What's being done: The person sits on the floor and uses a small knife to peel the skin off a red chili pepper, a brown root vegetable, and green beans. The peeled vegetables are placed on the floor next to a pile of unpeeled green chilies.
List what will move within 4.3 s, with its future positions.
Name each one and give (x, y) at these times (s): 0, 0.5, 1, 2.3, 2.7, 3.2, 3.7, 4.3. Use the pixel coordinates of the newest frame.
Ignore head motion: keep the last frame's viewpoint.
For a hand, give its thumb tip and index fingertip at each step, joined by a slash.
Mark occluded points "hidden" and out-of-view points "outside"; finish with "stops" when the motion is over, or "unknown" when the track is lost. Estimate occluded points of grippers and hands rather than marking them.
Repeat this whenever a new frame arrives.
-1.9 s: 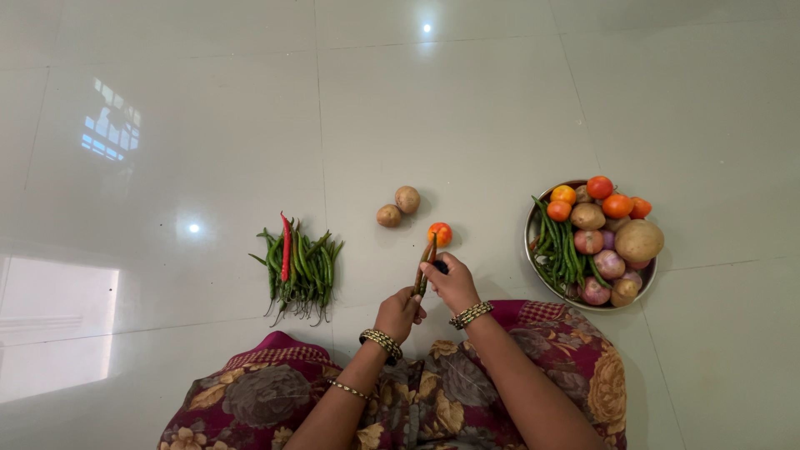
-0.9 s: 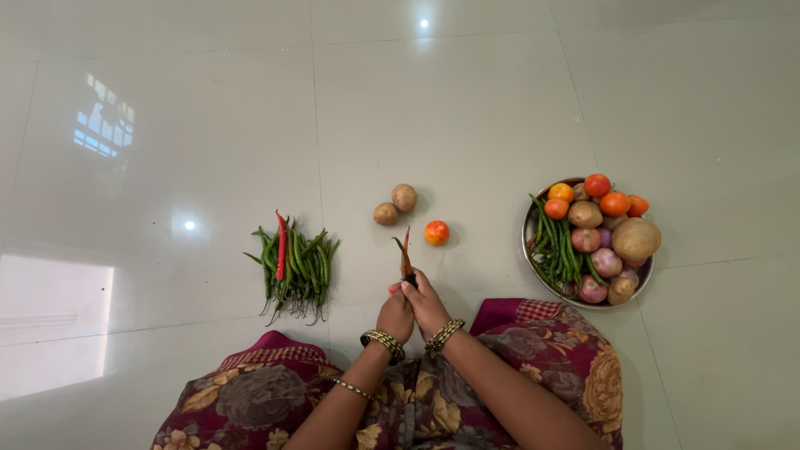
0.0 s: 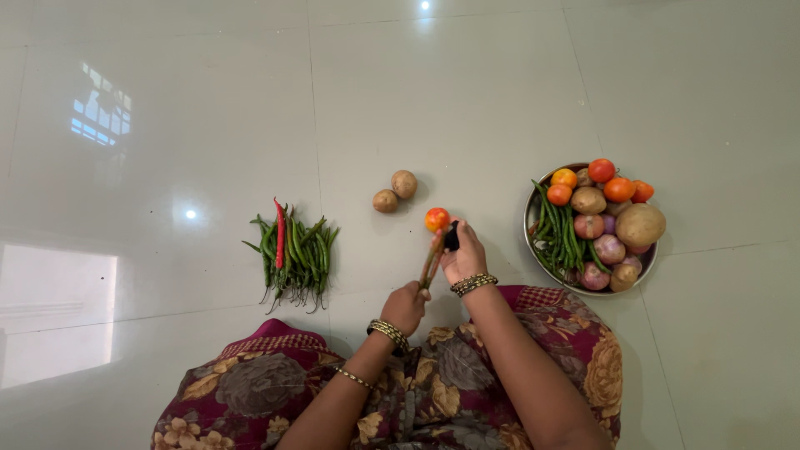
pair of reddish-brown chilies: (432, 257) (405, 246) (431, 257) (421, 249) (428, 254) (438, 259) (407, 242) (422, 249)
small black hand tool: (451, 238) (412, 261) (437, 239) (424, 247) (433, 239) (449, 235) (411, 259) (430, 242)
left hand: (424, 291)/(423, 299) (409, 277)/(407, 280) (427, 289)/(418, 296) (421, 284)/(412, 288) (426, 287)/(415, 292) (429, 293)/(417, 298) (407, 271)/(408, 274) (417, 279)/(409, 287)
right hand: (463, 222)/(447, 217) (402, 262)/(395, 254) (429, 240)/(424, 234) (417, 248)/(412, 237) (427, 240)/(422, 230) (450, 223)/(442, 221) (404, 254)/(393, 259) (421, 239)/(415, 238)

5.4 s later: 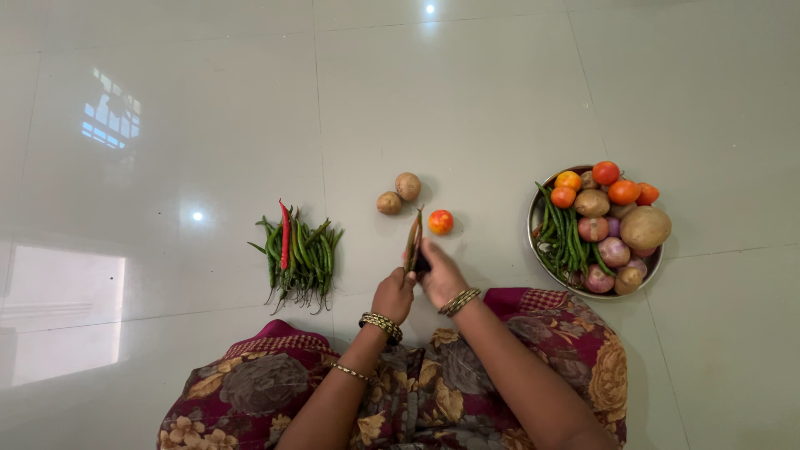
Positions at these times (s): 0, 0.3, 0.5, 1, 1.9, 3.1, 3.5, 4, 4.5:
pair of reddish-brown chilies: (414, 241) (407, 245) (411, 244) (422, 250) (431, 254) (430, 254) (429, 252) (410, 241) (421, 249)
small black hand tool: (420, 261) (412, 262) (415, 259) (427, 248) (448, 238) (439, 238) (440, 246) (413, 261) (429, 245)
right hand: (426, 240)/(412, 244) (402, 261)/(396, 258) (405, 258)/(400, 256) (418, 246)/(412, 244) (458, 222)/(448, 223) (431, 236)/(425, 232) (442, 226)/(433, 227) (401, 259)/(397, 257) (419, 244)/(414, 242)

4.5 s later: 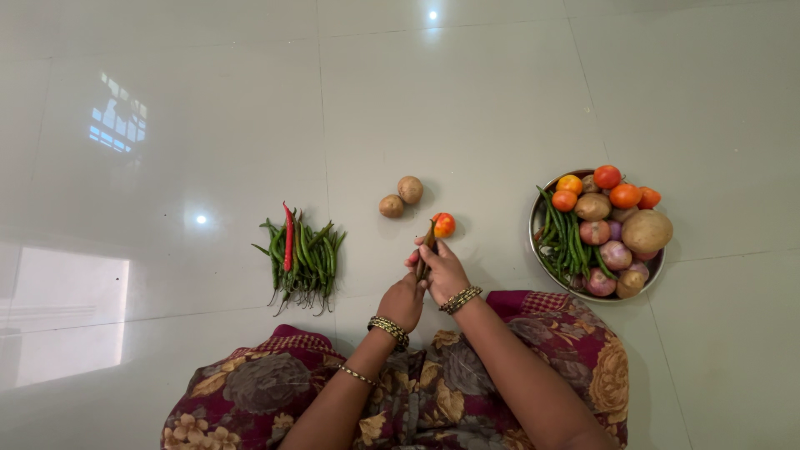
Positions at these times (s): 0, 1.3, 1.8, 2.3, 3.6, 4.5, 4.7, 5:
pair of reddish-brown chilies: (425, 251) (424, 282) (443, 309) (440, 338) (417, 242) (412, 246) (424, 254) (439, 262)
small black hand tool: (432, 247) (429, 299) (447, 323) (443, 354) (421, 255) (417, 265) (428, 260) (448, 246)
left hand: (424, 282)/(416, 289) (423, 317)/(421, 317) (440, 353)/(433, 347) (433, 385)/(428, 373) (417, 279)/(416, 281) (414, 271)/(414, 277) (423, 282)/(418, 288) (433, 293)/(425, 299)
right hand: (423, 246)/(418, 244) (414, 300)/(410, 293) (434, 322)/(429, 312) (427, 355)/(422, 341) (411, 255)/(407, 248) (409, 263)/(402, 261) (418, 258)/(413, 255) (439, 242)/(435, 242)

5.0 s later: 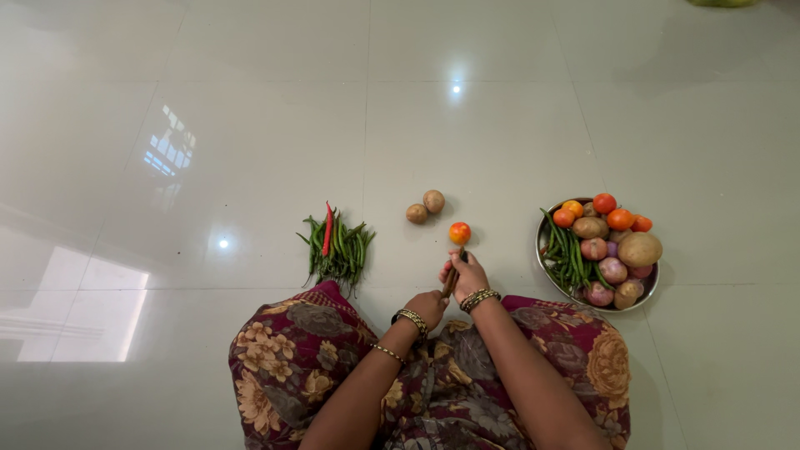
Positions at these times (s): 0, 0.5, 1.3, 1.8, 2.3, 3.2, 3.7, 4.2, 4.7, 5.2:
pair of reddish-brown chilies: (454, 273) (429, 254) (433, 253) (433, 257) (442, 265) (432, 252) (444, 262) (428, 251) (443, 269) (429, 252)
small black hand tool: (462, 257) (434, 272) (450, 264) (435, 272) (448, 255) (435, 262) (461, 254) (431, 266) (448, 260) (444, 263)
left hand: (446, 300)/(438, 307) (430, 280)/(432, 291) (431, 280)/(428, 293) (434, 283)/(435, 294) (437, 288)/(428, 296) (430, 283)/(426, 289) (437, 285)/(435, 297) (424, 281)/(422, 285) (439, 292)/(431, 298) (424, 278)/(418, 288)
right hand: (455, 253)/(451, 253) (428, 265)/(422, 269) (458, 245)/(449, 247) (429, 271)/(422, 267) (442, 252)/(439, 247) (427, 259)/(423, 255) (474, 237)/(460, 238) (425, 264)/(418, 261) (447, 251)/(441, 248) (452, 243)/(447, 244)

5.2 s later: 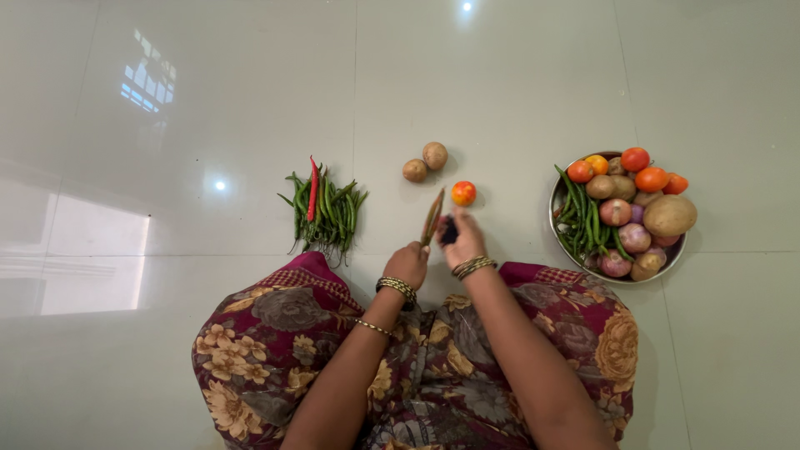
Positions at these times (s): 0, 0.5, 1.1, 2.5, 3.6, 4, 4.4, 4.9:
pair of reddish-brown chilies: (432, 217) (440, 238) (317, 187) (329, 196) stops
small black hand tool: (449, 230) (445, 230) (453, 224) hidden hidden hidden (511, 242) (458, 243)
pair of green chilies: hidden hidden hidden hidden hidden (633, 211) (505, 212) (431, 227)
left hand: (426, 247)/(420, 256) (432, 263)/(422, 270) (315, 223)/(310, 227) (433, 274)/(414, 271) (439, 276)/(418, 271) (438, 272)/(419, 268) (455, 254)/(451, 256) (442, 246)/(448, 243)
right hand: (458, 208)/(452, 209) (443, 215)/(438, 213) (465, 206)/(459, 204) (598, 224)/(609, 221) (595, 236)/(609, 231) (621, 215)/(623, 214) (507, 219)/(503, 219) (446, 239)/(442, 228)

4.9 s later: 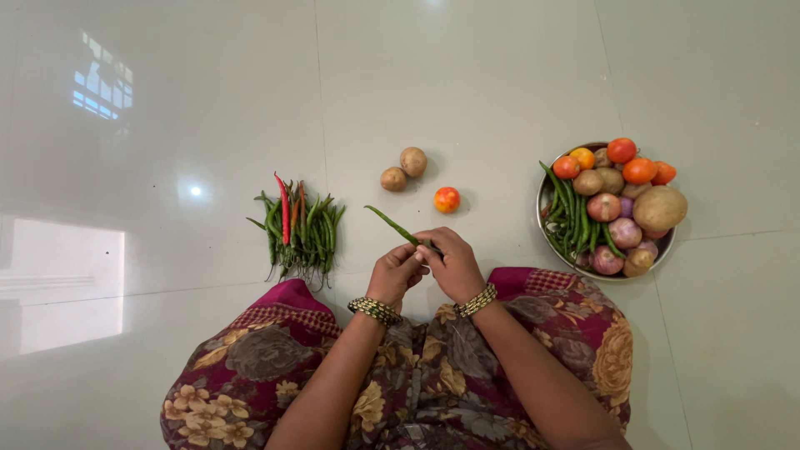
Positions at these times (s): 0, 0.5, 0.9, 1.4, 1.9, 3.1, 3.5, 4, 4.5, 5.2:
small black hand tool: (435, 251) (435, 249) (434, 247) (434, 245) (443, 243) (422, 248) (434, 237) (459, 222) (421, 243) (453, 223)
pair of green chilies: (406, 235) (419, 227) (418, 225) (416, 222) (419, 226) (415, 228) (429, 233) (441, 243) (411, 227) (443, 242)
left hand: (420, 253)/(426, 249) (406, 249)/(415, 250) (411, 250)/(420, 253) (418, 252)/(422, 258) (418, 254)/(424, 256) (417, 263)/(418, 268) (430, 268)/(425, 270) (439, 274)/(435, 281) (416, 258)/(416, 263) (438, 274)/(436, 283)
right hand: (422, 248)/(417, 237) (432, 243)/(421, 230) (425, 245)/(417, 231) (426, 241)/(416, 230) (444, 228)/(441, 220) (410, 250)/(409, 238) (422, 237)/(417, 231) (468, 202)/(453, 211) (419, 239)/(408, 239) (453, 211)/(444, 211)

